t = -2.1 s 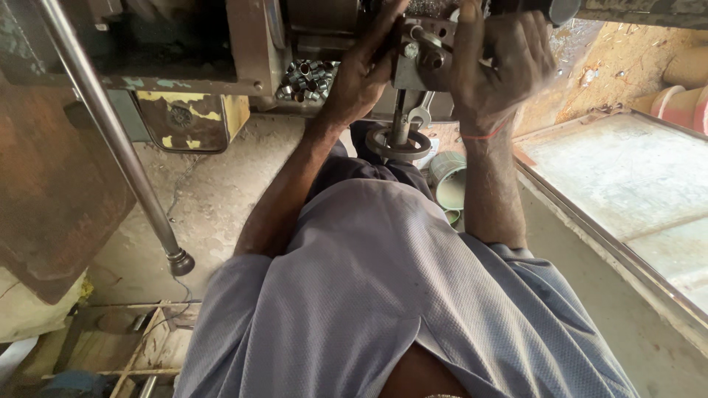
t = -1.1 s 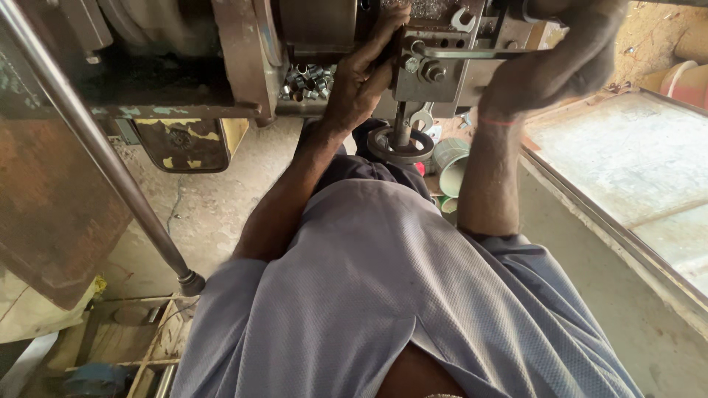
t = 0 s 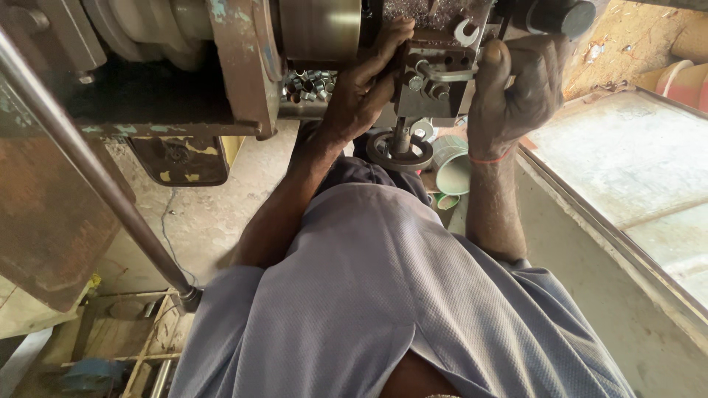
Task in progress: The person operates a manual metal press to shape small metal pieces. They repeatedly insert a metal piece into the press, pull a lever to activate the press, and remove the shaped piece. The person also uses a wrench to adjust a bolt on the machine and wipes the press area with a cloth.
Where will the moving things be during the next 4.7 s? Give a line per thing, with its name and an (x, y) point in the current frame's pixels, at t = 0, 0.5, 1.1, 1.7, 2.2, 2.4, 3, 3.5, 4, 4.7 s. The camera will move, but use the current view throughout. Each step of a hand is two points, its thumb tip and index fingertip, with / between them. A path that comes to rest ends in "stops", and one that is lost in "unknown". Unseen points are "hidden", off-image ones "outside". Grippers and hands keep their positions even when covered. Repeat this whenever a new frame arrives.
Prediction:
L-shaped hex key: (462, 75) (463, 88) (469, 79) (473, 73) (478, 72) (484, 66) (495, 57) (496, 42) (490, 55) (465, 67)
left hand: (401, 76)/(408, 30) (403, 75)/(411, 26) (416, 63)/(425, 13) (424, 64)/(424, 15) (421, 71)/(431, 24) (423, 69)/(430, 20) (420, 65)/(430, 20) (412, 67)/(429, 19) (411, 66)/(431, 18) (415, 61)/(425, 13)
right hand: (497, 42)/(497, 59) (459, 86)/(483, 83) (468, 79)/(493, 72) (475, 70)/(498, 69) (484, 67)/(498, 70) (522, 58)/(506, 65) (574, 35)/(545, 37) (592, 23)/(526, 26) (547, 24)/(509, 44) (470, 70)/(484, 62)

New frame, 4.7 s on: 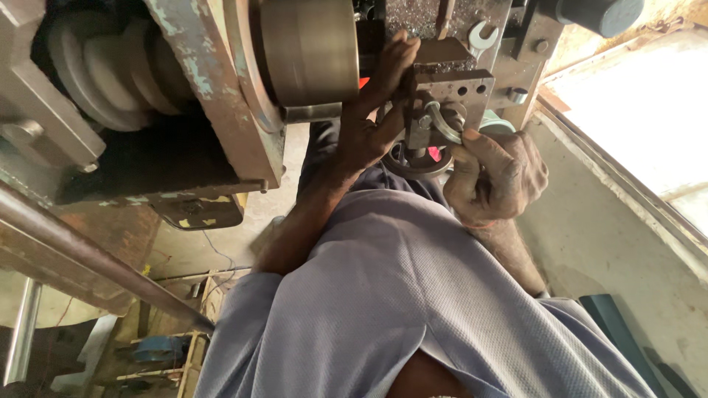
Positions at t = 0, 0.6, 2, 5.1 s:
L-shaped hex key: (454, 135) (453, 138) (453, 151) hidden
left hand: (406, 101)/(411, 53) (414, 102)/(411, 54) (409, 95)/(412, 48) outside

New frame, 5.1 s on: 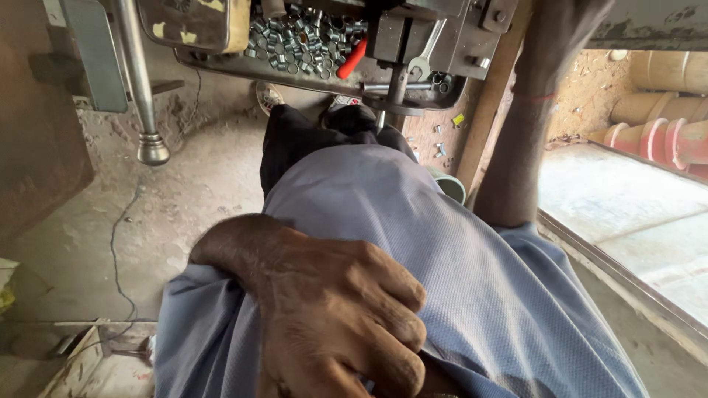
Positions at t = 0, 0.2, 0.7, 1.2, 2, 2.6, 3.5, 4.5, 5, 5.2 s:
double open-ended wrench: (427, 51) (427, 51) (427, 51) (435, 37) (470, 50) (458, 51) (429, 17) (436, 30) (415, 24) (414, 25)
left hand: outside/(347, 383) outside/(358, 373) outside/(399, 385) outside/(431, 394) outside outside outside (398, 25)/outside (390, 25)/(395, 16) (384, 27)/(401, 3)

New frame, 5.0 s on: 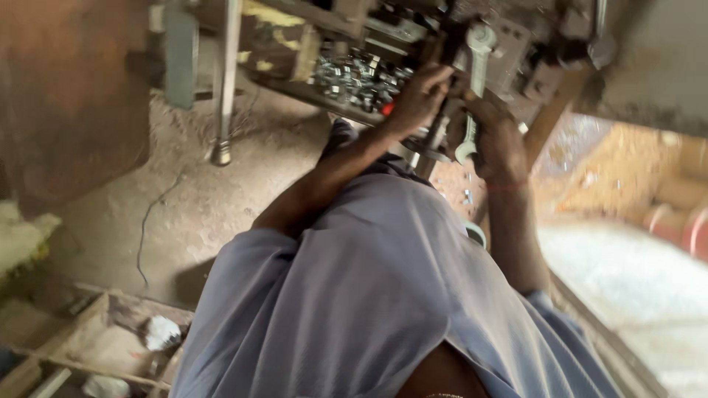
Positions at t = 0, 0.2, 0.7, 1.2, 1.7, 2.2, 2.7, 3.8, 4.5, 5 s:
double open-ended wrench: (477, 88) (477, 89) (468, 96) (446, 97) (433, 75) (471, 87) (487, 87) (461, 86) (451, 74) (507, 115)
left hand: (450, 79)/(457, 72) (445, 80)/(465, 63) (446, 84)/(474, 47) (453, 90)/(463, 66) (436, 97)/(435, 74) (453, 72)/(464, 45) (447, 77)/(454, 42) (445, 76)/(459, 50) (437, 75)/(450, 53) (327, 107)/(336, 91)
right hand: (473, 92)/(454, 97) (473, 94)/(452, 96) (460, 92)/(437, 98) (424, 82)/(425, 105) (403, 70)/(398, 89) (475, 90)/(452, 120) (487, 81)/(471, 116) (428, 111)/(446, 121) (437, 78)/(428, 91) (493, 125)/(491, 130)

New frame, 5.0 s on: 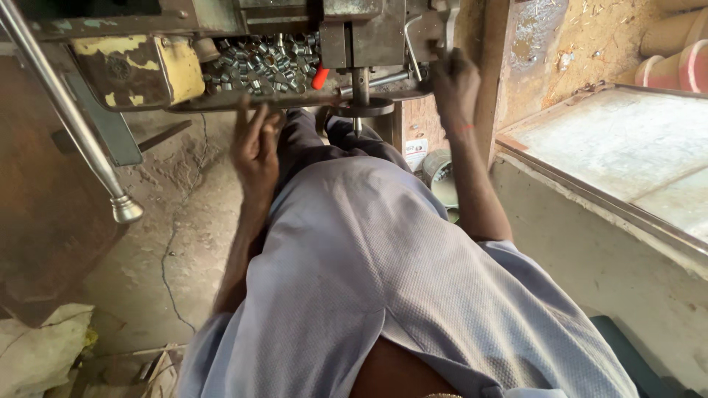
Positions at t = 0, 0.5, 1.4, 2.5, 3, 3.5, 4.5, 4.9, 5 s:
double open-ended wrench: (449, 35) (419, 47) hidden hidden hidden hidden hidden hidden hidden
long steel lever with ball knob: (64, 105) (78, 110) (84, 140) (86, 116) (67, 64) (84, 57) outside outside outside
slim steel lever with cylindrical hub: hidden hidden hidden hidden hidden outside (534, 57) (483, 124) (479, 126)
left hand: (266, 123)/(264, 104) (135, 188)/(103, 175) (114, 153)/(83, 133) (131, 156)/(95, 145) (125, 156)/(97, 143) (147, 165)/(120, 160) (109, 162)/(16, 131) (75, 183)/outside (70, 185)/outside
right hand: (440, 53)/(441, 59) (419, 68)/(422, 59) (397, 74)/(394, 72) (471, 54)/(459, 52) unknown

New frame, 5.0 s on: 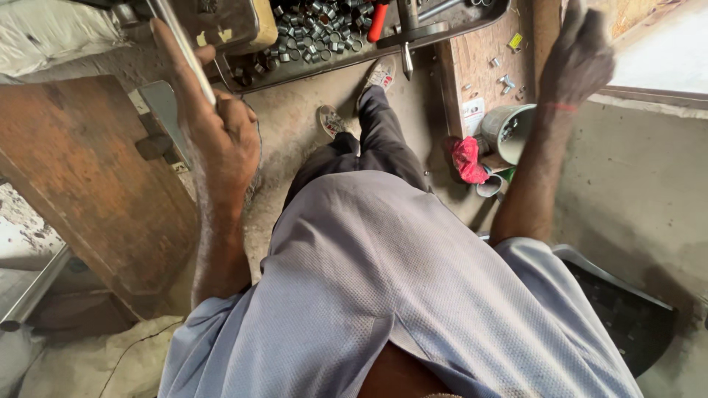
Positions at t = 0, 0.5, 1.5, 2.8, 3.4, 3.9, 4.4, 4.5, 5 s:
long steel lever with ball knob: (185, 50) (183, 29) (84, 68) (2, 0) (8, 24) (7, 25) outside outside outside
slim steel lever with cylindrical hub: (575, 11) outside stops
metal handwheel: (412, 35) (412, 35) (417, 60) (425, 36) (422, 49) (421, 35) (418, 18) (418, 19) (417, 28)
left hand: (218, 105)/(160, 41) (232, 106)/(185, 72) (79, 227)/(30, 217) outside outside outside outside outside outside
right hand: (576, 4)/(575, 21) (493, 54)/(517, 37) (389, 69)/(388, 66) (377, 63)/(383, 74) (449, 47)/(440, 46) (401, 55)/(396, 58) (439, 17)/(415, 42) (443, 15)/(419, 41) (447, 22)/(433, 40)

